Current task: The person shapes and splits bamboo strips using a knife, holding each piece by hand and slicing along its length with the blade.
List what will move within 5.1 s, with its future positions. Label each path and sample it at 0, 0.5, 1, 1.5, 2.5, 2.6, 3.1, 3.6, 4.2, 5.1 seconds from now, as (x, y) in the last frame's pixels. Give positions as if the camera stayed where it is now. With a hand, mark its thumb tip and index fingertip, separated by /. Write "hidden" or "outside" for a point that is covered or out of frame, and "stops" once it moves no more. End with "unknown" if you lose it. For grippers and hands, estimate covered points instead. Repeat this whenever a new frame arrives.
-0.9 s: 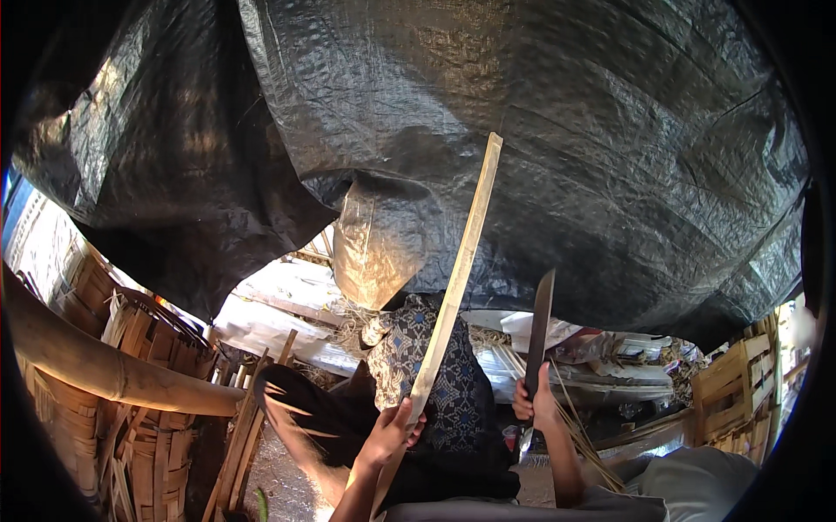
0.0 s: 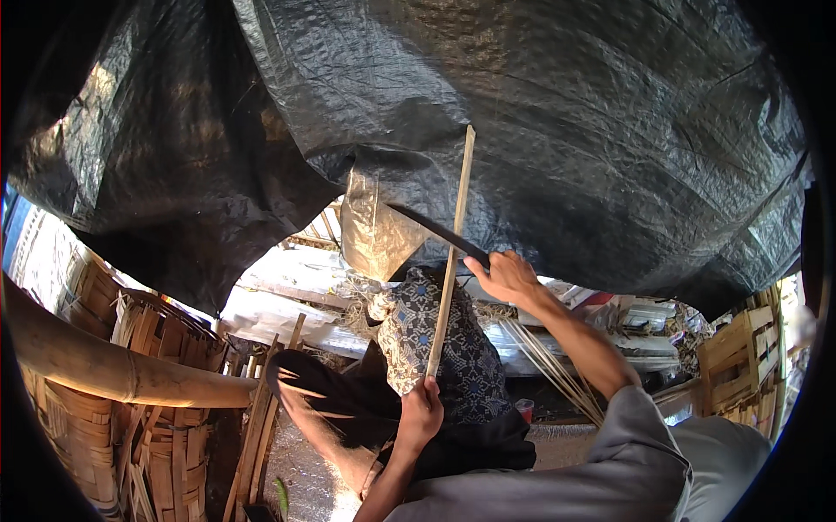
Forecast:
long flat bamboo strip: (452, 268) (441, 270) (434, 267) (429, 273) (430, 299) (430, 299) (443, 325) (444, 313) (433, 327) (438, 327)
long dark-bladed knife: (452, 239) (415, 322) (446, 218) (410, 295) (408, 243) (402, 276) (420, 291) (422, 326) (418, 324) (457, 220)
left hand: (432, 380)/(435, 393) (425, 385)/(422, 395) (424, 395)/(419, 400) (418, 402)/(409, 400) (410, 426)/(416, 443) (408, 427)/(415, 443) (423, 374)/(413, 374) (440, 366)/(445, 366) (431, 380)/(431, 377) (437, 381)/(440, 393)
right hand: (459, 284)/(491, 291) (449, 322)/(479, 322) (458, 256)/(480, 286) (445, 292)/(479, 302) (431, 250)/(463, 267) (426, 286)/(460, 287) (450, 316)/(463, 315) (452, 341)/(479, 329) (452, 284)/(485, 291) (477, 238)/(504, 258)

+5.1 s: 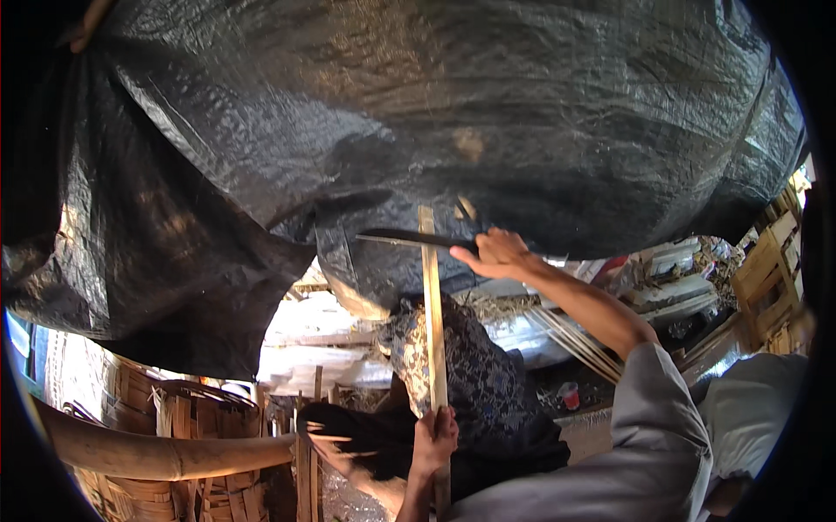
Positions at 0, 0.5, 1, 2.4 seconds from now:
long flat bamboo strip: (436, 352) (440, 355) (447, 343) (436, 316)
left hand: (448, 405)/(454, 415) (454, 420)/(456, 427) (439, 418)/(454, 431) (436, 378)/(452, 399)
right hand: (452, 254)/(490, 262) (462, 237)/(494, 240) (511, 278)/(522, 298) (491, 237)/(509, 224)

